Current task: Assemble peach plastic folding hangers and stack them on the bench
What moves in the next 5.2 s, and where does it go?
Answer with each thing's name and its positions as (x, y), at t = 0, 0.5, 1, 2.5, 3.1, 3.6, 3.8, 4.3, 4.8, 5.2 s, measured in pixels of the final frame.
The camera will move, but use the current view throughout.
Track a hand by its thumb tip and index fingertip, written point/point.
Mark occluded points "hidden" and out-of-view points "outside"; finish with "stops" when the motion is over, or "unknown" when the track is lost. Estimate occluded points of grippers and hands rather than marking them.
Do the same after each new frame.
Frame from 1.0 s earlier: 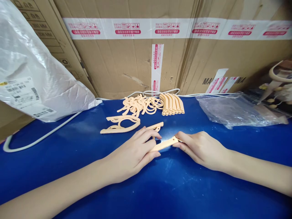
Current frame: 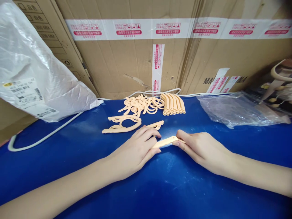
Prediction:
peach plastic folding hanger: (162, 144) (161, 144) (162, 145) (163, 146) (164, 155) (159, 152) (156, 156) (161, 161) (162, 159) (160, 157)
left hand: (160, 150)/(161, 149) (159, 150)/(162, 148) (159, 151)/(160, 152) (160, 152)/(161, 151) (162, 160)/(157, 159) (155, 146)/(158, 144) (157, 150)/(160, 145) (161, 156)/(160, 143) (155, 149)/(160, 138) (158, 146)/(161, 141)
right hand: (174, 142)/(183, 147) (174, 143)/(184, 149) (175, 145)/(185, 149) (177, 147)/(185, 149) (177, 161)/(187, 153) (179, 146)/(175, 145) (178, 141)/(173, 137) (179, 156)/(182, 151) (178, 173)/(175, 155) (182, 165)/(174, 163)

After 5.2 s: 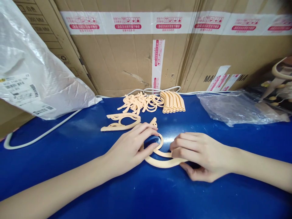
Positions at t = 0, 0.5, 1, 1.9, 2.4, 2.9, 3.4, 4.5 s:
peach plastic folding hanger: (160, 155) (162, 147) (165, 149) (167, 152) (166, 148) (172, 148) (173, 147) (174, 142)
left hand: (157, 144)/(161, 138) (151, 142)/(164, 140) (145, 141)/(164, 138) (163, 162)/(165, 136) (163, 164)/(163, 137) (166, 174)/(164, 129) (165, 168)/(169, 132) (165, 156)/(169, 124)
right hand: (182, 163)/(174, 160) (182, 147)/(171, 147) (181, 140)/(179, 148) (179, 165)/(167, 145) (175, 137)/(179, 141) (179, 139)/(180, 148) (179, 138)/(180, 148) (190, 116)/(179, 129)

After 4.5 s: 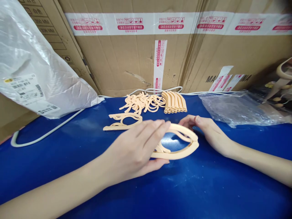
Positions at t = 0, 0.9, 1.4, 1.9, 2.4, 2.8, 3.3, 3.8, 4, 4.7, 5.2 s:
peach plastic folding hanger: (176, 142) (126, 118) (127, 118) (127, 118) (127, 119) (127, 118) (125, 119) stops
left hand: (167, 157)/(171, 125) (125, 128)/(128, 110) (125, 127)/(129, 109) (126, 128)/(130, 109) (126, 128)/(130, 110) (126, 128)/(130, 111) (112, 113)/(110, 109) (114, 114)/(115, 114) (115, 115)/(115, 114) (115, 116)/(114, 115) (112, 116)/(113, 115)
right hand: (192, 117)/(180, 130) (175, 142)/(170, 137) stops

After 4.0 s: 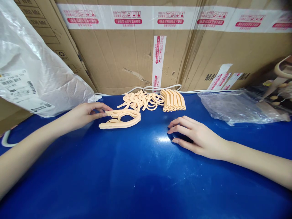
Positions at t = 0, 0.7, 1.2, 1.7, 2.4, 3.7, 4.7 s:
pair of curved peach hanger arms: (181, 100) (181, 100) (181, 100) (181, 100) (182, 100) (182, 91) (158, 137)
left hand: (112, 112)/(113, 112) (112, 114)/(111, 113) (109, 114)/(110, 113) (113, 111)/(115, 105) (155, 150)/(161, 134) (157, 143)/(162, 132) (155, 140)/(153, 136)
right hand: (175, 141)/(169, 136) (175, 141)/(169, 136) (175, 141)/(169, 136) (175, 141)/(170, 136) (182, 109)/(181, 106) (184, 92)/(183, 85) (165, 145)/(160, 135)

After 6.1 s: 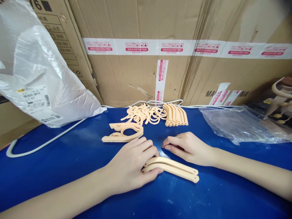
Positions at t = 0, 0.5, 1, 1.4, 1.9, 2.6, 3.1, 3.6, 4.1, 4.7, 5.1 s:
pair of curved peach hanger arms: (171, 167) (168, 160) (168, 162) (171, 164) (171, 165) (172, 166) (171, 165) stops
peach plastic hanger hook: hidden hidden (156, 112) (152, 107) (153, 140) (155, 146) stops
peach hanger end piece with clip: hidden hidden hidden hidden hidden hidden hidden (136, 114) (140, 105) (155, 143) (160, 131)
peach hanger end piece with clip: hidden hidden hidden hidden hidden hidden hidden hidden (138, 106) (146, 132) (151, 126)
left hand: (161, 169)/(156, 162) (154, 165)/(155, 160) (156, 167)/(155, 162) (157, 168)/(154, 163) (158, 170)/(153, 165) (161, 170)/(150, 167) (158, 168)/(149, 165) (158, 168)/(148, 166) (161, 172)/(149, 165) (153, 145)/(152, 149) (147, 136)/(145, 150)
right hand: (167, 148)/(164, 149) (165, 107)/(165, 108) (158, 113)/(161, 113) (156, 111)/(157, 112) (158, 146)/(161, 148) (147, 125)/(148, 122) (137, 117)/(144, 116) (135, 116)/(142, 115) (142, 106)/(147, 110) (151, 146)/(152, 153) (154, 135)/(158, 133)

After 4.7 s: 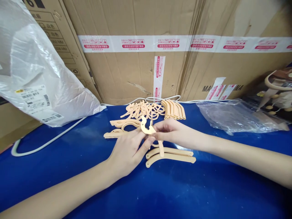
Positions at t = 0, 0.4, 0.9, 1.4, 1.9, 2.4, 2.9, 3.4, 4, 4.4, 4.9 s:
peach plastic hanger hook: (155, 144) (155, 144) (155, 144) (155, 144) (155, 144) (155, 144) (155, 144) (155, 144) (155, 144) (158, 139) (157, 138)
peach hanger end piece with clip: (154, 134) (158, 124) (161, 130) (155, 130) (155, 127) (157, 129) (163, 129) (176, 128) (175, 128) (173, 131) (163, 131)
peach hanger end piece with clip: (145, 126) (150, 121) (136, 123) (147, 124) (151, 133) (155, 134) (157, 135) (175, 130) (174, 130) (172, 133) (166, 134)
left hand: (153, 137)/(152, 141) (146, 129)/(145, 142) (139, 121)/(135, 137) (145, 127)/(147, 141) (154, 140)/(149, 146) (154, 142)/(150, 149) (154, 137)/(153, 137) (151, 139)/(157, 136) (153, 141)/(156, 143) (153, 143)/(154, 145) (149, 141)/(153, 142)
right hand: (150, 137)/(151, 144) (153, 128)/(157, 126) (157, 115)/(154, 128) (153, 127)/(152, 133) (151, 134)/(156, 135) (155, 129)/(152, 130) (163, 132)/(163, 131) (181, 130)/(182, 128) (176, 130)/(179, 129) (176, 131)/(175, 128) (164, 131)/(159, 127)

